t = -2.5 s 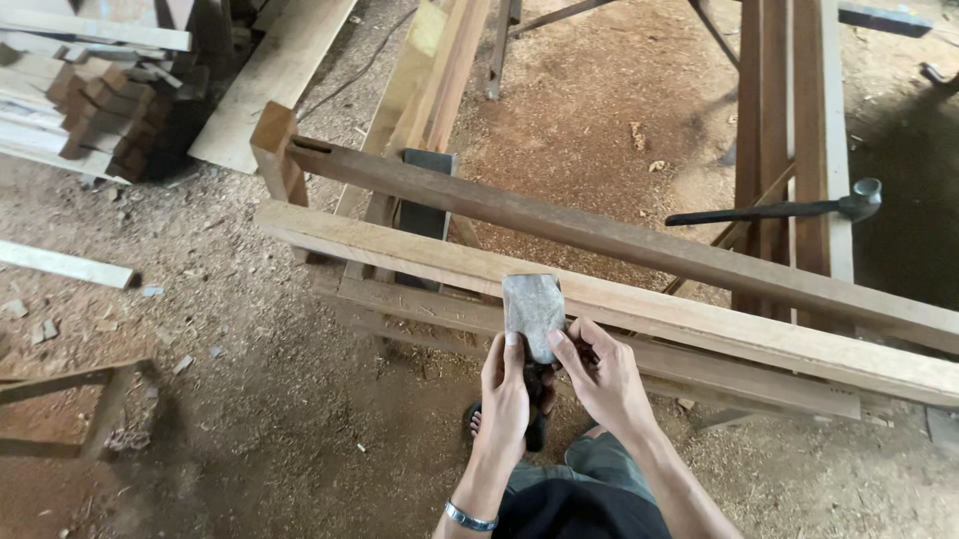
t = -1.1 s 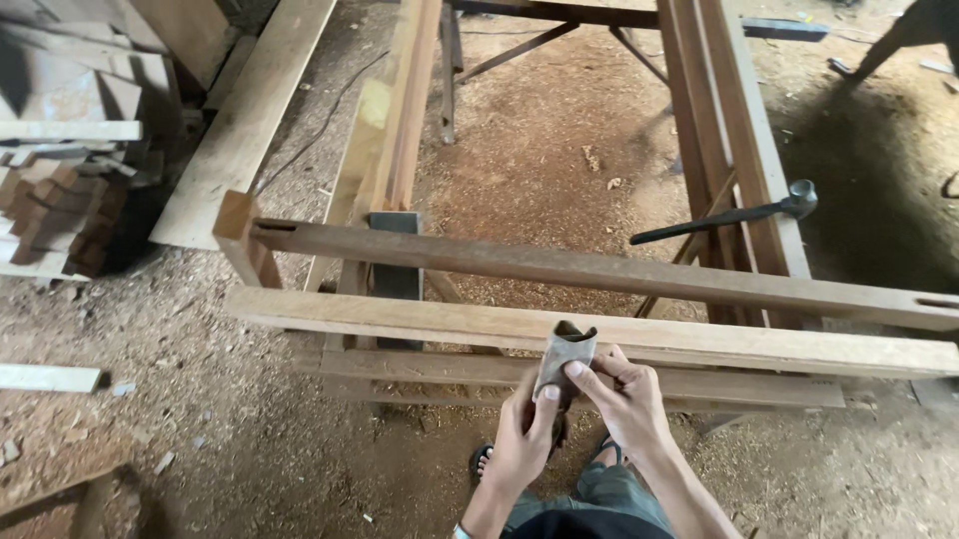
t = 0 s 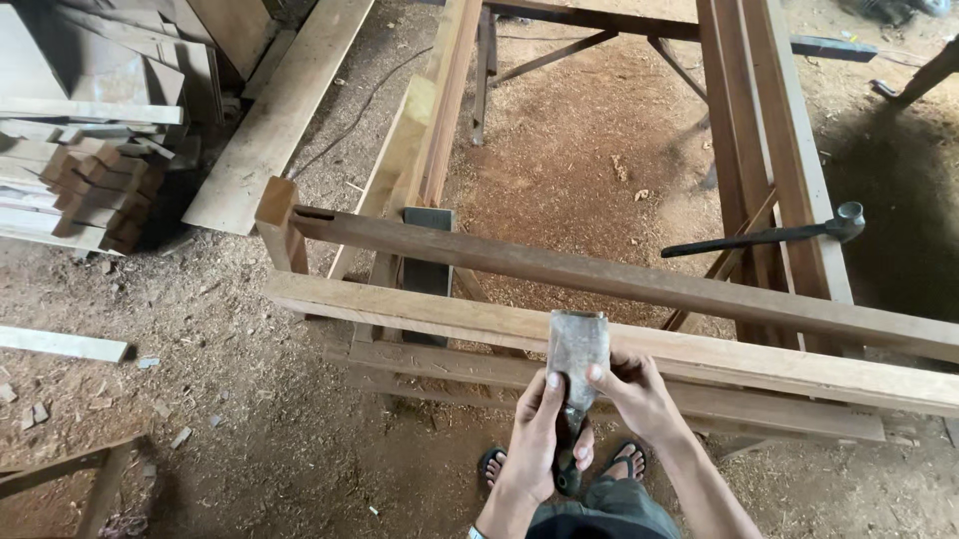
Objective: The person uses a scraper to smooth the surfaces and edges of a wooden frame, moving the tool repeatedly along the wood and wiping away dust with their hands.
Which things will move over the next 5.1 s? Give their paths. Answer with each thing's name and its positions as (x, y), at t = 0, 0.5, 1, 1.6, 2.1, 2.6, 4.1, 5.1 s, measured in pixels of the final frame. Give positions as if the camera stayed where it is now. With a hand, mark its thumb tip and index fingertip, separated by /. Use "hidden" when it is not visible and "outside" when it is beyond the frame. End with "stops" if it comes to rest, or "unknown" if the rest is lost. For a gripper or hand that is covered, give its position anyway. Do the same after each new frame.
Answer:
scraper with sandpaper-wrapped blade: (574, 382) (609, 372) (589, 392) (628, 358) (694, 345) (907, 380) (744, 347) (764, 331)
left hand: (553, 376)/(577, 383) (598, 388)/(592, 399) (587, 379)/(621, 400) (617, 360)/(616, 367) (687, 359)/(687, 361) (694, 370)/(684, 311) (680, 353)/(678, 308) (674, 360)/(680, 308)
right hand: (590, 370)/(575, 361) (613, 372)/(614, 371) (599, 376)/(586, 392) (637, 386)/(631, 360) (703, 423)/(716, 365) (870, 428)/(880, 376) (814, 381)/(811, 345) (822, 381)/(813, 337)

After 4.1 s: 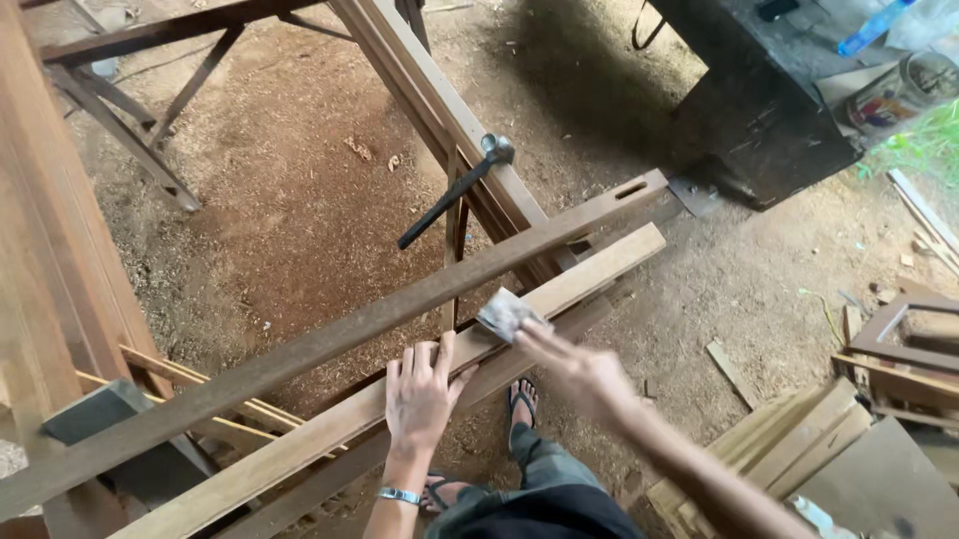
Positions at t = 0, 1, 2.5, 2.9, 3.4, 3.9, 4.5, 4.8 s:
scraper with sandpaper-wrapped blade: (515, 322) (521, 296) (657, 242) (666, 236) (532, 295) (579, 278) (582, 258) (660, 234)
right hand: (575, 316)/(557, 286) (580, 311)/(554, 277) (647, 264)/(647, 228) (624, 274)/(625, 234) (567, 312)/(548, 285) (614, 310)/(582, 267) (586, 277)/(572, 251) (628, 265)/(611, 244)

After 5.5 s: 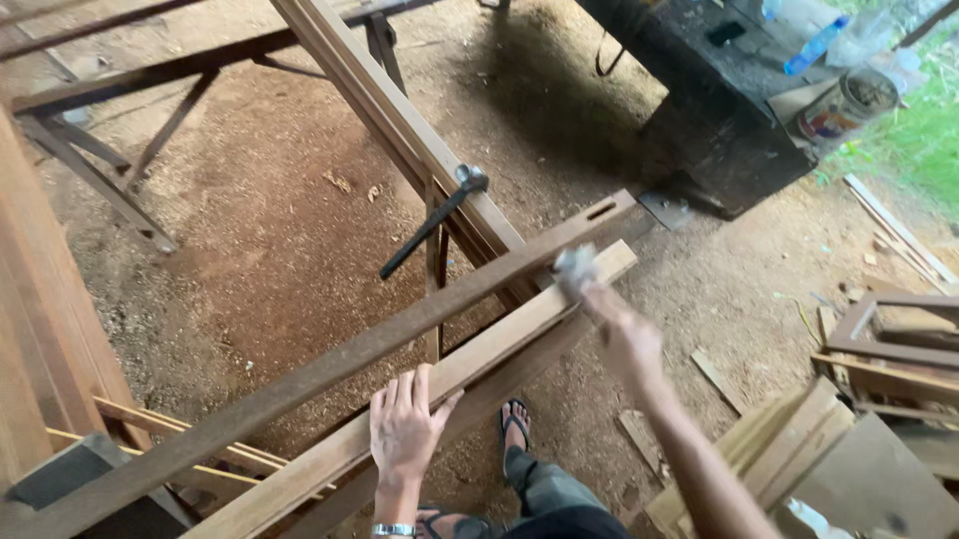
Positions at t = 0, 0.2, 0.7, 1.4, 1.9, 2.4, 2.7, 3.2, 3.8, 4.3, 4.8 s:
scraper with sandpaper-wrapped blade: (581, 281) (605, 258) (583, 284) (599, 271) (587, 280) (619, 245) (598, 277) (599, 254) (616, 247) (584, 276) (574, 280)
right hand: (607, 295)/(592, 269) (612, 297)/(600, 263) (608, 313)/(585, 274) (618, 290)/(605, 258) (604, 313)/(591, 274) (620, 285)/(608, 255) (607, 309)/(600, 263) (601, 293)/(587, 255) (612, 292)/(609, 245) (606, 301)/(594, 264) (603, 320)/(585, 275)

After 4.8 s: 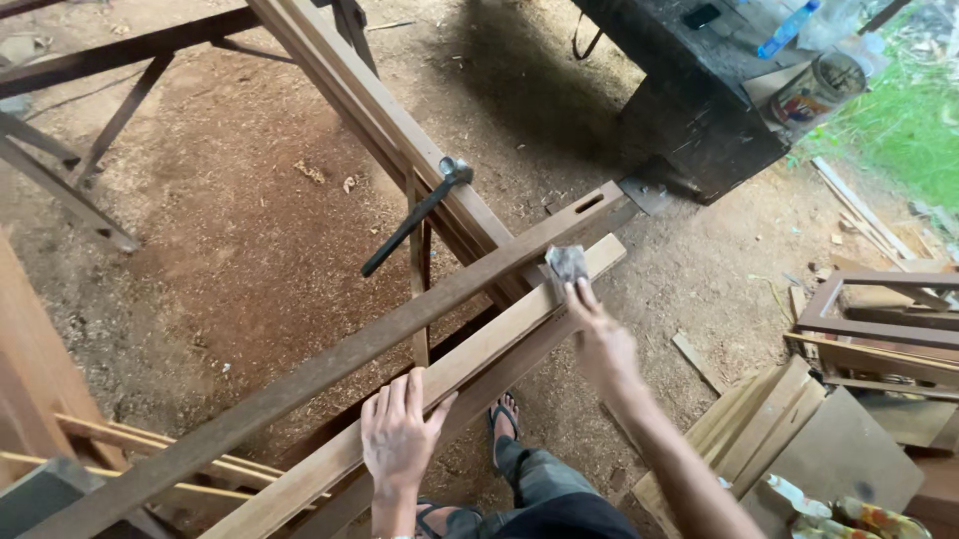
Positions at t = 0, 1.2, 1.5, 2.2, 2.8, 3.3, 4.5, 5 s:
scraper with sandpaper-wrapped blade: (569, 279) (653, 254) (682, 362) (680, 373) (621, 251) (458, 383) (308, 482) (383, 437)
left hand: (450, 396)/(414, 368) (450, 406)/(412, 372) (563, 396)/(529, 353) (651, 330)/(641, 281) (537, 422)/(512, 365) (404, 529)/(358, 489) outside outside
right hand: (599, 318)/(581, 273) (648, 300)/(650, 263) (681, 386)/(686, 355) (675, 393)/(679, 366) (614, 298)/(619, 247) (483, 436)/(462, 375) (375, 524)/(326, 488) (412, 515)/(394, 437)

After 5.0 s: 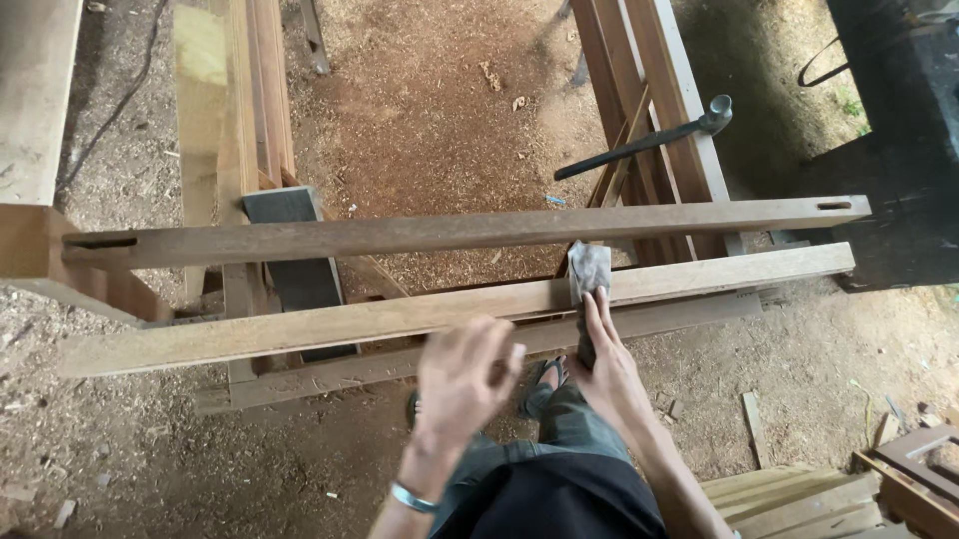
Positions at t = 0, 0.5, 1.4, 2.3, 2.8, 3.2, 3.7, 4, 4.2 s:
scraper with sandpaper-wrapped blade: (589, 290) (582, 304) (556, 300) (550, 291) (524, 296) (553, 302) (563, 285) (556, 274) (578, 294)
left hand: (524, 346)/(508, 319) (600, 368)/(565, 307) (581, 349)/(566, 308) (588, 339)/(565, 290) (579, 331)/(557, 290) (583, 350)/(560, 307) (599, 347)/(576, 301) (593, 333)/(572, 287) (606, 344)/(584, 292)
right hand: (582, 362)/(602, 295) (614, 382)/(582, 316) (655, 252)/(651, 256) (648, 306)/(637, 251) (648, 301)/(641, 251) (650, 312)/(641, 260) stops

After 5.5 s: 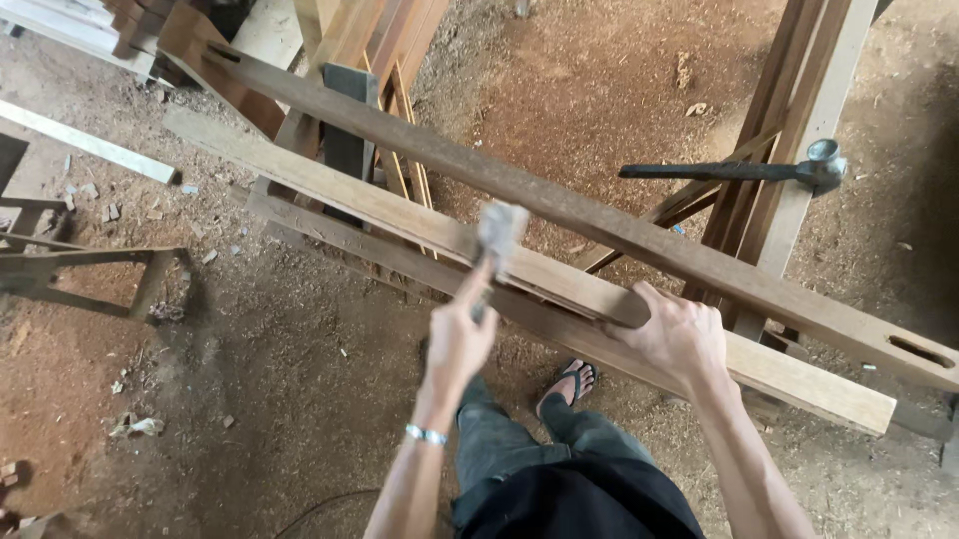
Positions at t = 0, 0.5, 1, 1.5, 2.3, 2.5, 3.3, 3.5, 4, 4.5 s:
scraper with sandpaper-wrapped blade: (494, 252) (542, 281) (520, 273) (447, 241) (518, 268) (501, 268) (438, 231) (458, 235) (393, 236) (407, 242)
left hand: (500, 321)/(502, 268) (523, 328)/(530, 273) (500, 328)/(510, 276) (470, 302)/(454, 241) (511, 334)/(506, 267) (493, 336)/(499, 277) (434, 292)/(435, 229) (454, 297)/(451, 240) (406, 287)/(388, 232) (431, 282)/(406, 250)
right hand: (601, 330)/(642, 283) (598, 326)/(639, 279) (603, 324)/(634, 276) (599, 330)/(634, 286) (598, 329)/(633, 292) (607, 331)/(638, 286) (606, 336)/(645, 289) (603, 339)/(643, 287) (608, 347)/(648, 295) (629, 348)/(665, 300)

